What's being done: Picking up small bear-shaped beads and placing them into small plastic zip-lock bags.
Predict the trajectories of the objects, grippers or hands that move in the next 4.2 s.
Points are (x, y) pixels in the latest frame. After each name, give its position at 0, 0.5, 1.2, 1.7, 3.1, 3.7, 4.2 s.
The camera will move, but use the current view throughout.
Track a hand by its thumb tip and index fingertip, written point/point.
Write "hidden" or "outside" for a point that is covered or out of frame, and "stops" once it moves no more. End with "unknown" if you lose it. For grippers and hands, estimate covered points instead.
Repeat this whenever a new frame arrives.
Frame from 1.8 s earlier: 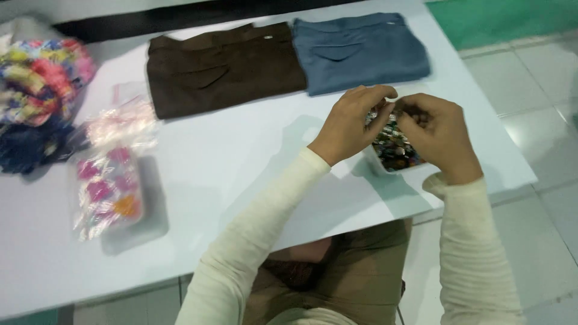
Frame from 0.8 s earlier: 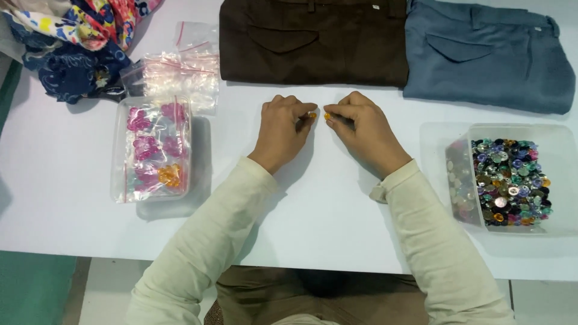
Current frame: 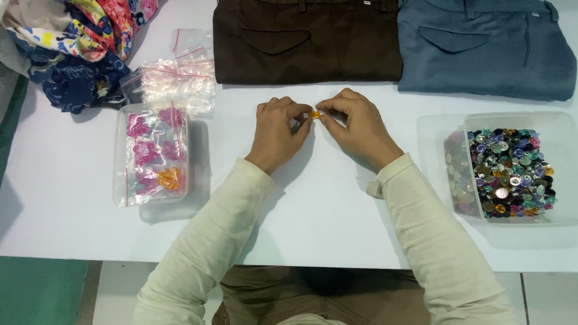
orange translucent bead: (312, 115) (312, 118) (327, 127) stops
orange translucent bead: (317, 115) (318, 119) (330, 126) stops
left hand: (308, 122)/(310, 113) (308, 124)/(308, 115) (280, 140)/(284, 104) (361, 257)/(370, 223) (485, 166)/(487, 163) (500, 158)/(504, 159) (483, 160)/(483, 168)
right hand: (323, 117)/(318, 109) (323, 120)/(318, 114) (349, 148)/(358, 108) (404, 303)/(394, 248) (570, 191)/(559, 189) (555, 179)/(549, 175) (560, 183)/(547, 171)

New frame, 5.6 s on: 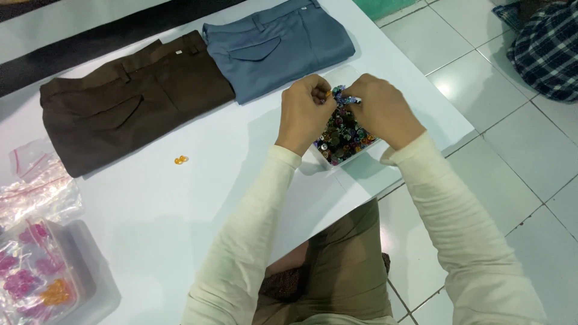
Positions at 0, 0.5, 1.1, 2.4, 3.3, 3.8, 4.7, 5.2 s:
left hand: (327, 98)/(328, 91) (326, 103)/(333, 96) (322, 116)/(327, 119) (308, 121)/(317, 114) (321, 110)/(328, 108) (319, 121)/(323, 121) (314, 126)/(317, 133) (311, 116)/(315, 123)
right hand: (354, 107)/(345, 95) (360, 111)/(353, 104) (361, 107)/(351, 93) (352, 116)/(344, 110) (352, 107)/(350, 113) (346, 115)/(343, 120) (347, 110)/(342, 107) (343, 116)/(346, 118)

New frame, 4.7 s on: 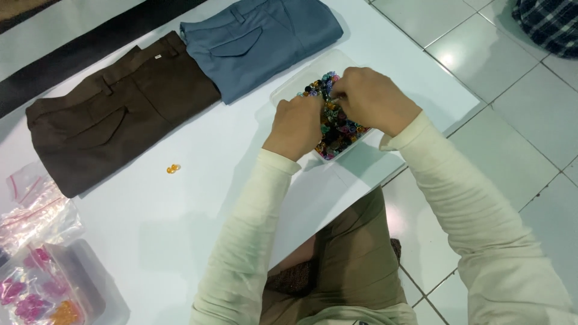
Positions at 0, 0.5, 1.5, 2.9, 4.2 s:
left hand: (309, 119)/(313, 126) (304, 108)/(309, 115) (332, 101)/(336, 92) (163, 189)/(158, 180) (153, 187)/(149, 181)
right hand: (342, 98)/(337, 95) (339, 104)/(343, 106) (345, 93)/(341, 89) (173, 179)/(168, 173) (174, 175)/(170, 170)

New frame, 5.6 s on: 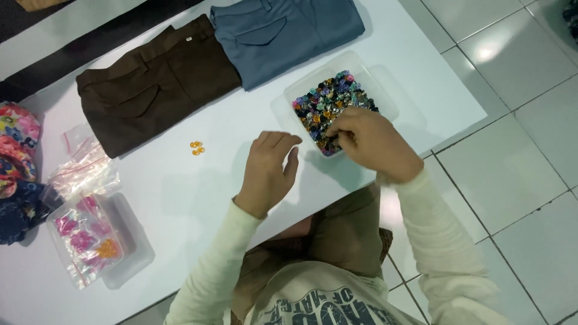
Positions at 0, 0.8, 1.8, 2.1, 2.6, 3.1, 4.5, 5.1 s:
left hand: (294, 149)/(301, 143) (318, 104)/(322, 104) (330, 110)/(330, 102) (342, 97)/(340, 70) (328, 93)/(330, 90) (328, 108)/(327, 111) (329, 103)/(327, 112) (336, 86)/(340, 86)
right hand: (339, 135)/(330, 133) (360, 96)/(353, 91) (351, 86)/(345, 83) (357, 89)/(345, 71) (361, 84)/(352, 64) (358, 117)/(362, 118) (367, 106)/(367, 114) (355, 93)/(353, 96)

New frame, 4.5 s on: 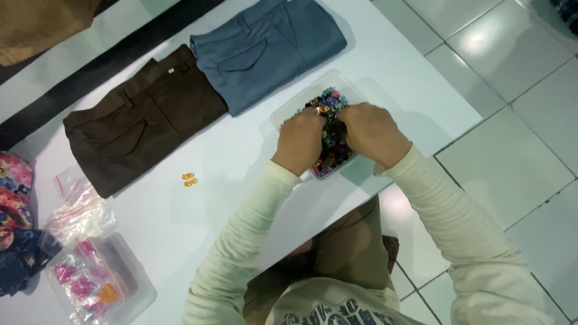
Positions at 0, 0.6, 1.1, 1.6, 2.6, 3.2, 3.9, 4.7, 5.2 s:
left hand: (315, 127)/(314, 137) (319, 113)/(323, 112) (313, 134)/(318, 132) (300, 123)/(304, 113) (311, 128)/(315, 129) (323, 118)/(325, 113) (297, 126)/(308, 120) (290, 129)/(306, 126) (300, 122)/(302, 128)
right hand: (354, 126)/(354, 136) (339, 118)/(337, 120) (346, 118)/(347, 125) (342, 117)/(329, 114) (341, 111)/(345, 124) (341, 112)/(337, 114) (320, 129)/(320, 129) (331, 121)/(338, 128) (337, 123)/(339, 130)

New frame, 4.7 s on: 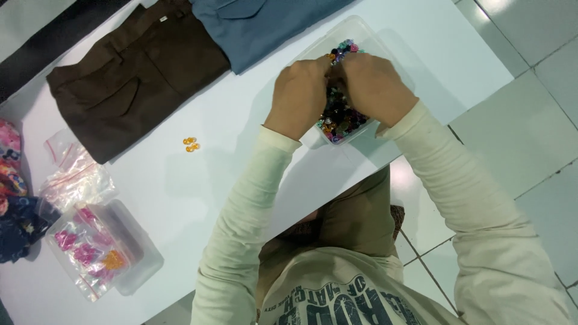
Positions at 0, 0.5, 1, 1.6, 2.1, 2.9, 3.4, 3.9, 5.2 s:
orange translucent bead: hidden hidden hidden hidden (200, 162) (189, 158) stops
orange translucent bead: hidden hidden hidden hidden (228, 156) (191, 156) (193, 154) (198, 154) (198, 154)
left hand: (302, 87)/(320, 83) (314, 79)/(316, 86) (321, 80)/(326, 85) (311, 90)/(317, 79) (193, 173)/(189, 168) (183, 167)/(181, 163) (176, 166)/(173, 162) (176, 170)/(173, 168) (351, 117)/(349, 92)
right hand: (348, 79)/(355, 87) (355, 81)/(357, 89) (346, 80)/(336, 70) (323, 78)/(322, 70) (222, 166)/(215, 158) (186, 161)/(179, 160) (190, 158)/(183, 153) (205, 156)/(196, 148) (384, 102)/(380, 106)

